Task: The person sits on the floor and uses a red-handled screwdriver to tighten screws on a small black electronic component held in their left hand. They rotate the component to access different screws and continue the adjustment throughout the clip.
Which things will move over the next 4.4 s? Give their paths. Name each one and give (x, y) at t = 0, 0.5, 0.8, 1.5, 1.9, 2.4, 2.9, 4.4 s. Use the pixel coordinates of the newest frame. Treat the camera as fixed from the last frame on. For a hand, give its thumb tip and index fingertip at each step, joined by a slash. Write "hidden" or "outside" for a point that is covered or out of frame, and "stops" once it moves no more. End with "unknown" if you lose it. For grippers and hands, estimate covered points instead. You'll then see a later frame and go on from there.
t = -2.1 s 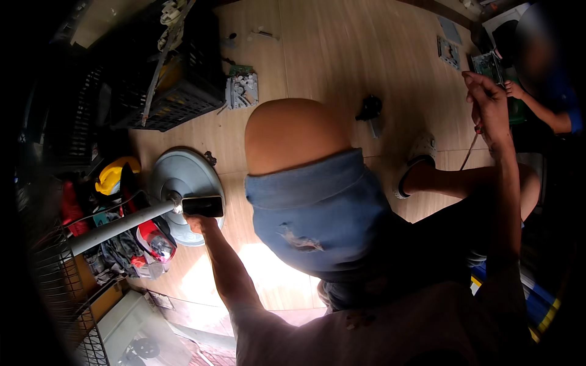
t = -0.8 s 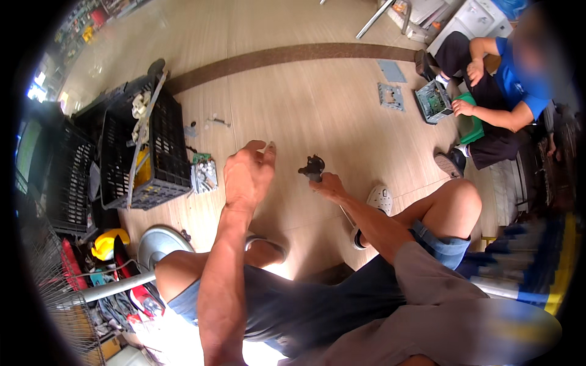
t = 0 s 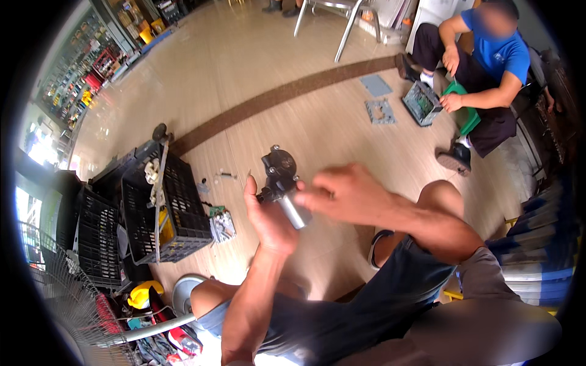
black gear motor with silver cylinder: (282, 183) (290, 204) (288, 210) (285, 220) (281, 225) stops
red-handled screwdriver: hidden hidden hidden (315, 202) (315, 208) (314, 213) (316, 214) (322, 183)
left hand: (245, 179)/(289, 172) (258, 199)/(299, 198) (263, 206)/(297, 200) (248, 214)/(291, 204) (247, 218)/(285, 200) (249, 222)/(284, 203) (259, 223)/(285, 202) (260, 229)/(286, 207)
right hand: (304, 207)/(320, 194) (289, 200)/(295, 195) (289, 199)/(295, 197) (292, 209)/(293, 203) (284, 215)/(283, 205) (284, 218)/(284, 208) (286, 221)/(284, 208) (291, 184)/(298, 183)

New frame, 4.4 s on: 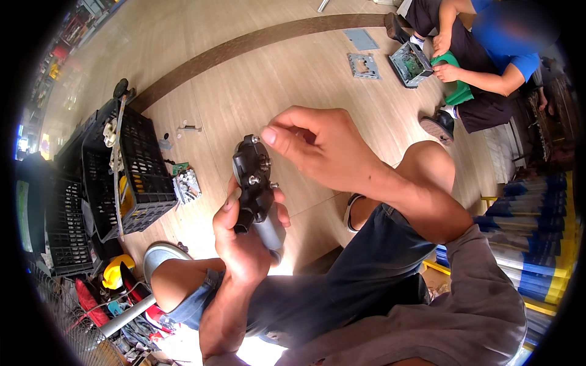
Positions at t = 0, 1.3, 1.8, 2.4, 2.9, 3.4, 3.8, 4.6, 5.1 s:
left hand: (225, 197)/(258, 165) (244, 212)/(246, 163) (244, 213)/(247, 162) (245, 211)/(249, 162) (245, 211)/(253, 163) (245, 215)/(253, 164) (244, 215)/(252, 164) (242, 214)/(255, 164) (239, 217)/(259, 164)
right hand: (267, 136)/(275, 136) (266, 148)/(267, 138) (267, 149)/(267, 138) stops

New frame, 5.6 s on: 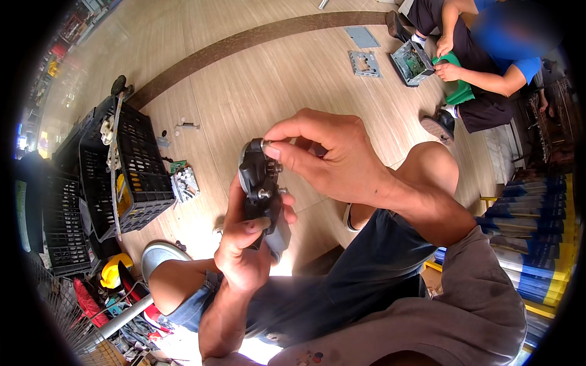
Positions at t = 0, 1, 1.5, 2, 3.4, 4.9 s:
black gear motor with silver cylinder: (264, 194) (281, 219) (272, 235) (269, 227) (269, 231) (259, 227)
red-handled screwdriver: (316, 149) (316, 175) (327, 154) (337, 135) (331, 137) (311, 132)
left hand: (251, 225)/(260, 164) (241, 214)/(293, 181) (240, 184)/(290, 193) (230, 182)/(279, 182) (229, 188)/(275, 181) (223, 186)/(258, 180)
right hand: (273, 150)/(271, 137) (277, 172)/(293, 172) (264, 200)/(276, 192) (318, 93)/(301, 67) (405, 85)/(389, 70) (350, 108)/(350, 46)

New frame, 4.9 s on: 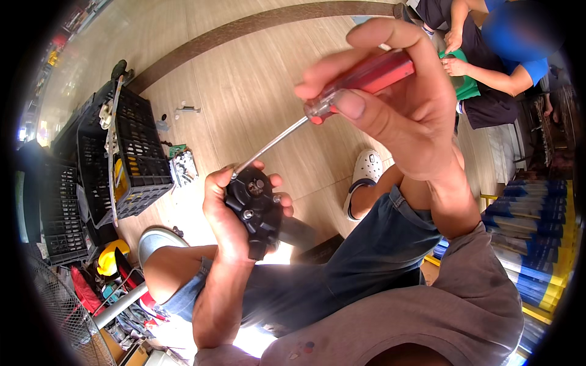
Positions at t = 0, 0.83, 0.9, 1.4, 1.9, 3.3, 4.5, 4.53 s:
black gear motor with silver cylinder: (259, 212) (257, 212) (258, 212) (256, 214) (257, 212) (239, 208) (232, 206) (232, 207)
red-handled screwdriver: (320, 110) (324, 110) (325, 111) (319, 112) (320, 110) (351, 102) (346, 125) (346, 126)
left hand: (223, 168)/(260, 163) (221, 167)/(258, 164) (221, 167)/(258, 164) (221, 169)/(257, 166) (220, 166)/(257, 163) (197, 167)/(237, 158) (186, 168)/(227, 154) (186, 168)/(227, 154)
right hand: (363, 86)/(365, 23) (354, 92)/(344, 15) (362, 89)/(355, 12) (340, 75)/(345, 10) (356, 85)/(349, 31) (381, 86)/(383, 33) (379, 98)/(381, 38) (380, 99)/(382, 39)

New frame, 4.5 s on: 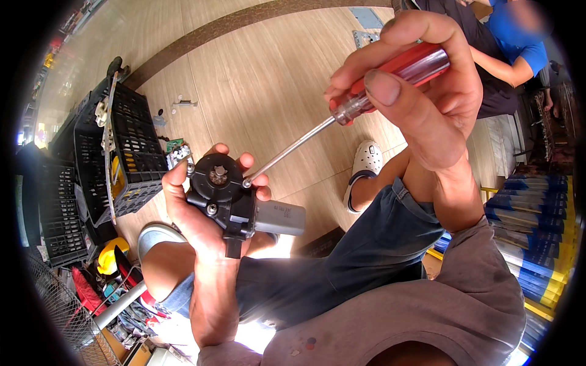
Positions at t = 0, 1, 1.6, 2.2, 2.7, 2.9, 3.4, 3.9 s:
red-handled screwdriver: (346, 112) (338, 111) (335, 112) (334, 112) (332, 113) (336, 110) stops
left hand: (181, 161)/(223, 146) (190, 158)/(231, 150) stops
right hand: (382, 83)/(383, 22) (356, 91)/(356, 37) (353, 91)/(351, 39) (352, 91)/(349, 46) (335, 79)/(340, 29) (353, 94)/(349, 37) (357, 96)/(350, 38) (366, 81)/(356, 26)

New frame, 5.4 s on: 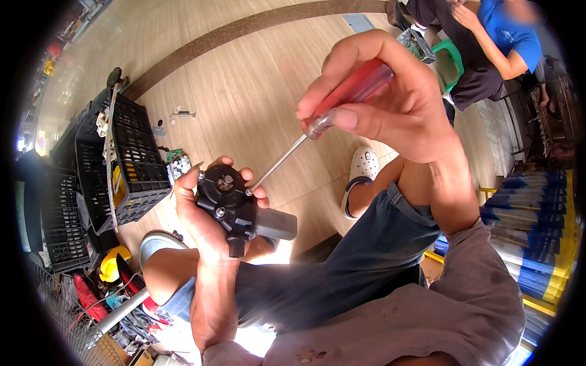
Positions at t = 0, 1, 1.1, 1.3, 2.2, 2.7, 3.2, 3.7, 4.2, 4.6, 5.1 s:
black gear motor with silver cylinder: (233, 207) (246, 198) (247, 198) (245, 198) (242, 201) (234, 203) stops
red-handled screwdriver: (319, 127) (331, 132) (329, 132) (330, 131) (319, 134) (311, 130) (305, 147) (304, 151) (301, 160) (301, 152) (296, 152)
left hand: (191, 167)/(228, 160) (201, 161)/(239, 151) (201, 161)/(240, 151) (198, 162)/(238, 151) (197, 165)/(235, 154) (189, 166)/(225, 155) stops
right hand: (338, 117)/(326, 64) (362, 120)/(366, 55) (368, 120)/(368, 52) (368, 126)/(369, 67) (355, 121)/(356, 65) (349, 111)/(348, 51) (380, 129)/(377, 48) (368, 145)/(374, 60) (366, 160)/(371, 74) (346, 144)/(350, 67) (362, 119)/(354, 57)

